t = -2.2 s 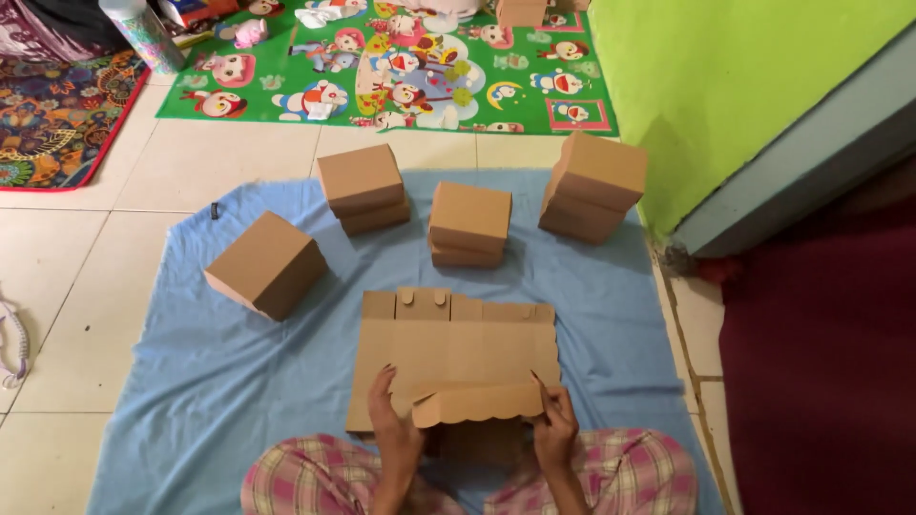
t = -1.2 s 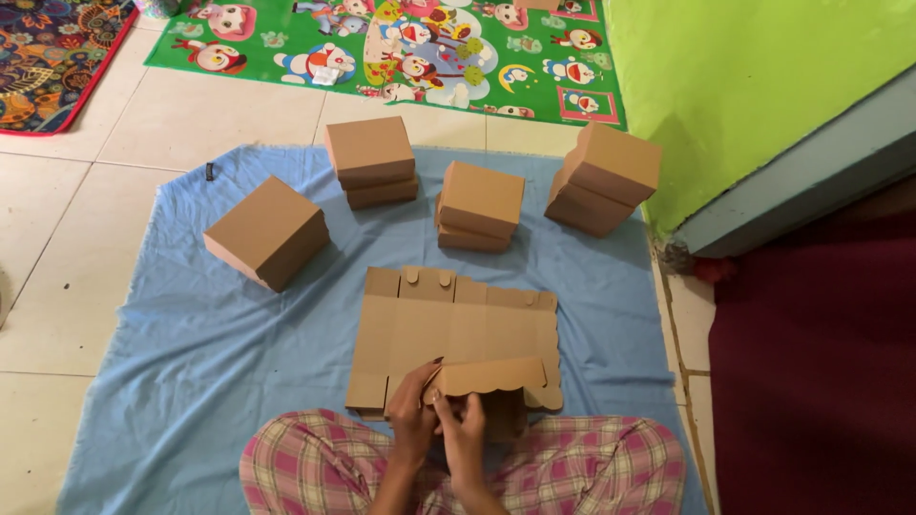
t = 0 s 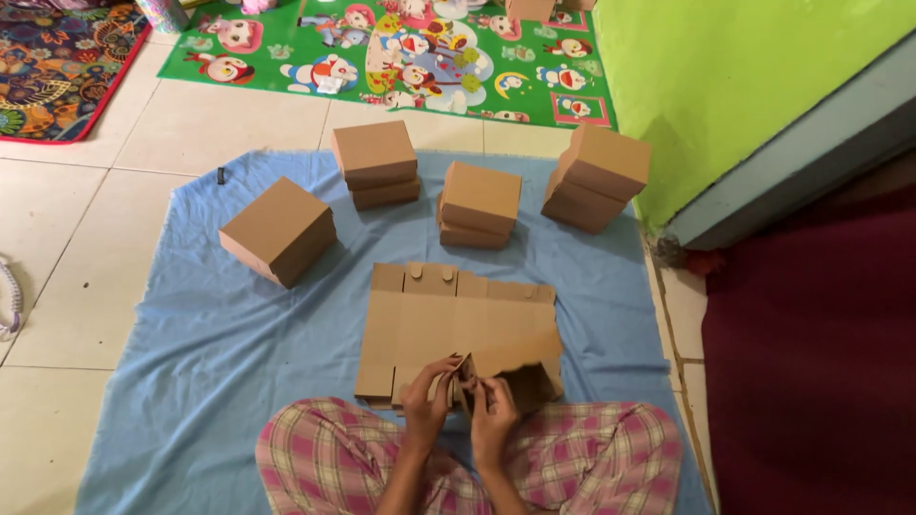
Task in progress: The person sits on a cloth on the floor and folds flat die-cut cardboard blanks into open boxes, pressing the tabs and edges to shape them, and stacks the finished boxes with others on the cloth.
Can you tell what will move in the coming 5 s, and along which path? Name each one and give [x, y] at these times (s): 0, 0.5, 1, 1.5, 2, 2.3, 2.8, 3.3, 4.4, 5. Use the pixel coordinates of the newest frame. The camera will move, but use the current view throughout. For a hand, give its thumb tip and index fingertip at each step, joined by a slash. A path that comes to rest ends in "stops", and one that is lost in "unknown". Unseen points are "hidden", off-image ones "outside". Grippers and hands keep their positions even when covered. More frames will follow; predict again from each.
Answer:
left hand: [451, 376]/[454, 367] [457, 380]/[457, 371] [458, 378]/[460, 373] [464, 382]/[468, 374] [460, 381]/[465, 373] [459, 382]/[461, 374] [459, 385]/[462, 377] [464, 387]/[465, 381] [471, 391]/[460, 377] [463, 385]/[462, 381]
right hand: [474, 387]/[475, 383] [473, 389]/[475, 385] [476, 389]/[478, 383] [481, 389]/[482, 381] [477, 389]/[477, 381] [478, 398]/[476, 383] [477, 393]/[476, 388] [478, 394]/[479, 387] [479, 405]/[475, 384] [473, 396]/[471, 386]

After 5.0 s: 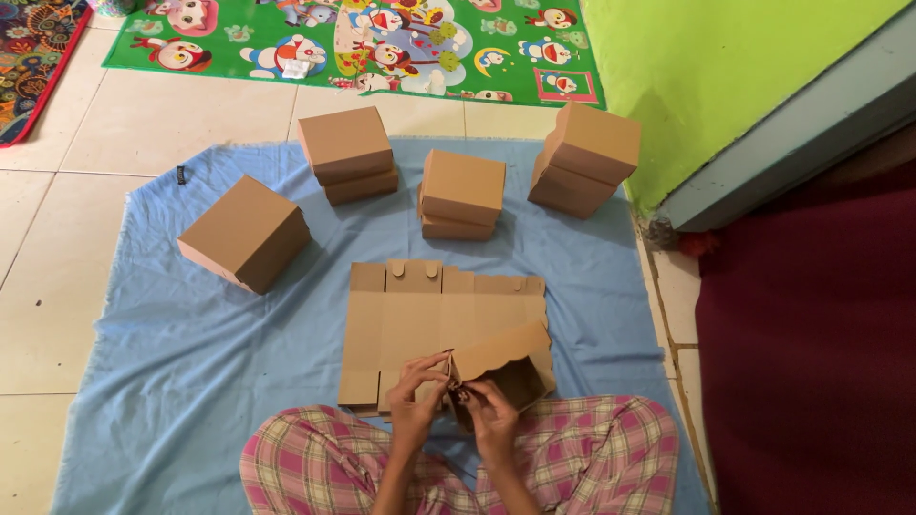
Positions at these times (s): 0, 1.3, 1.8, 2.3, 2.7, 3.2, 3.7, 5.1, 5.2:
brown cardboard box with scalloped lid: [501, 369] [502, 366] [502, 370] [488, 371] [478, 372] [477, 378] [471, 375] [466, 361] [465, 363]
left hand: [451, 388]/[449, 385] [471, 396]/[450, 378] [470, 396]/[452, 387] [443, 385]/[430, 363] [426, 368]/[427, 364] [429, 394]/[435, 371] [421, 413]/[428, 364] [424, 382]/[430, 379] [424, 384]/[429, 383]
right hand: [462, 398]/[460, 388] [476, 383]/[476, 363] [466, 387]/[467, 362] [523, 387]/[566, 362] [536, 353]/[527, 314] [526, 417]/[512, 381] [523, 386]/[521, 377] [516, 365]/[506, 362] [515, 369]/[506, 367]

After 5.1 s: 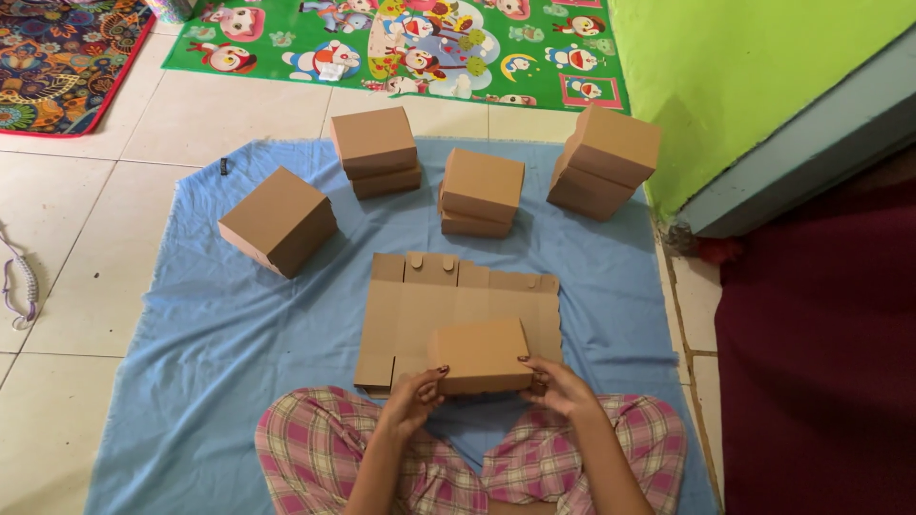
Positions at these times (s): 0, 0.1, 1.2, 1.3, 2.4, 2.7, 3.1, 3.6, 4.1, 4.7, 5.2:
brown cardboard box with scalloped lid: [481, 356] [481, 358] [477, 363] [477, 363] [474, 369] [481, 368] [498, 358] [509, 196] [499, 177] [496, 175] [486, 176]
left hand: [439, 373]/[446, 371] [439, 376]/[444, 375] [451, 367]/[432, 375] [449, 368]/[432, 376] [439, 389]/[429, 367] [447, 385]/[440, 364] [434, 359]/[433, 360] [440, 385]/[377, 367] [442, 391]/[390, 369] [443, 392]/[393, 368] [440, 386]/[387, 361]
right hand: [530, 363]/[522, 360] [530, 367]/[521, 365] [502, 362]/[517, 371] [503, 362]/[518, 372] [499, 388]/[521, 372] [503, 396]/[517, 373] [531, 387]/[542, 366] [547, 206]/[569, 203] [537, 178]/[551, 188] [532, 176]/[543, 198] [538, 277]/[550, 279]

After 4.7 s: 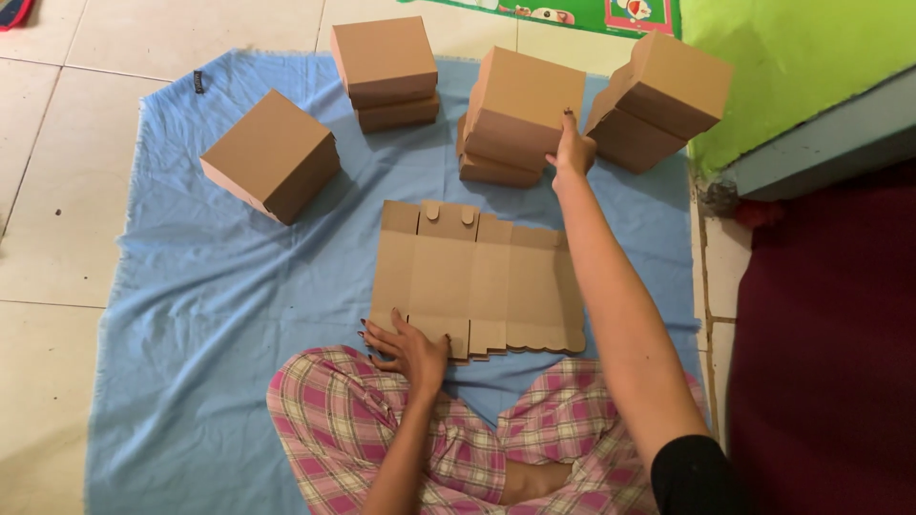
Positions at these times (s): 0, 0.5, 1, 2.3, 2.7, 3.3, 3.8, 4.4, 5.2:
flat die-cut cardboard blank: [478, 280] [478, 280] [478, 298] [475, 302] [476, 300] [474, 295] [474, 295] [469, 288] [466, 285]
left hand: [446, 337]/[393, 311] [443, 331]/[388, 305] [433, 331]/[386, 302] [388, 310]/[388, 302] [391, 308]/[395, 312] [392, 310]/[390, 311] [384, 323]/[380, 299] [397, 328]/[370, 300] [404, 325]/[369, 305]
right hand: [565, 104]/[570, 132] [556, 224]/[567, 226] [534, 327]/[570, 318] [455, 366]/[468, 326] [459, 354]/[468, 327] [462, 352]/[469, 327] stops

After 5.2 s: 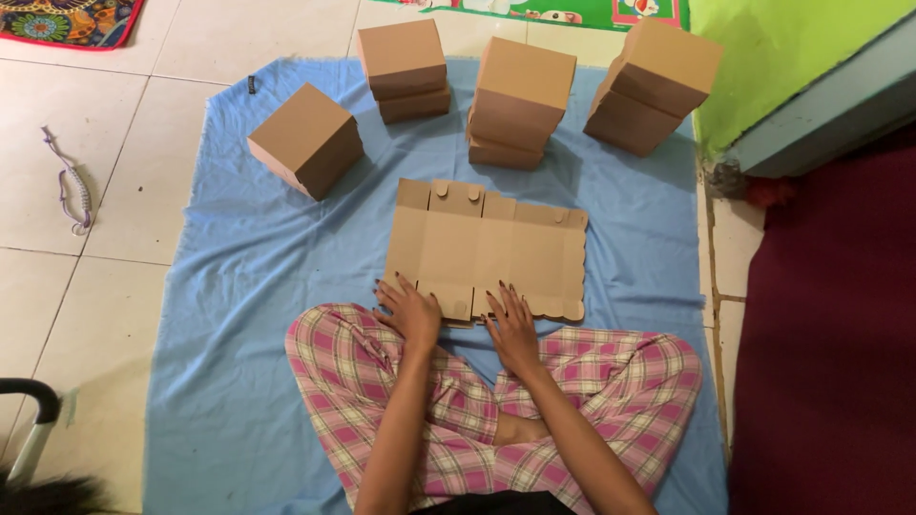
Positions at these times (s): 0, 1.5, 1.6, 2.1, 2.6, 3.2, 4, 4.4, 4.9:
flat die-cut cardboard blank: [485, 253] [484, 254] [489, 254] [487, 248] [495, 258] [461, 358] [489, 348] [491, 342] [524, 265]
left hand: [429, 297]/[398, 276] [381, 271]/[399, 258] [372, 267]/[412, 244] [409, 272]/[434, 272] [450, 302]/[450, 289] [469, 295]/[475, 282] [470, 299]/[475, 279] [468, 293]/[477, 293] [455, 302]/[459, 289]
right hand: [486, 316]/[486, 294] [475, 328]/[488, 296] [473, 333]/[488, 295] [481, 320]/[490, 287] [516, 289]/[508, 282] [524, 383]/[522, 374] [535, 325]/[574, 304] [577, 308]/[590, 311] [586, 202]/[616, 196]

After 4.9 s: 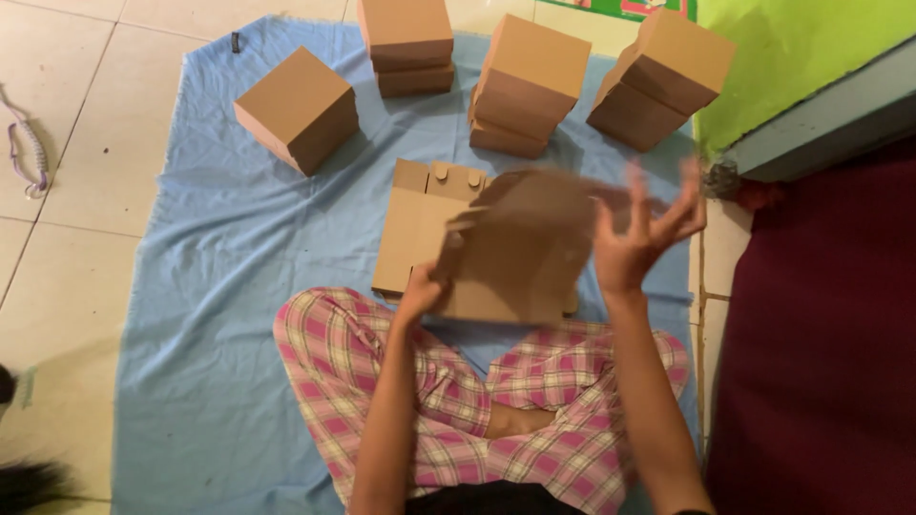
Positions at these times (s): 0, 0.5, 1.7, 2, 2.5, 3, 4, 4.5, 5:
flat die-cut cardboard blank: [518, 250] [458, 190] [458, 210] [464, 214] stops
left hand: [447, 285]/[452, 272] [401, 263]/[376, 240] [501, 297]/[501, 292] [507, 303]/[510, 299] [510, 292]/[502, 295] [501, 279]/[494, 279] [502, 289]/[500, 287] stops
right hand: [595, 192]/[628, 187] [541, 294]/[544, 288] [525, 284]/[518, 291] [520, 282]/[517, 285] [525, 280]/[523, 284] [511, 285]/[511, 286] stops

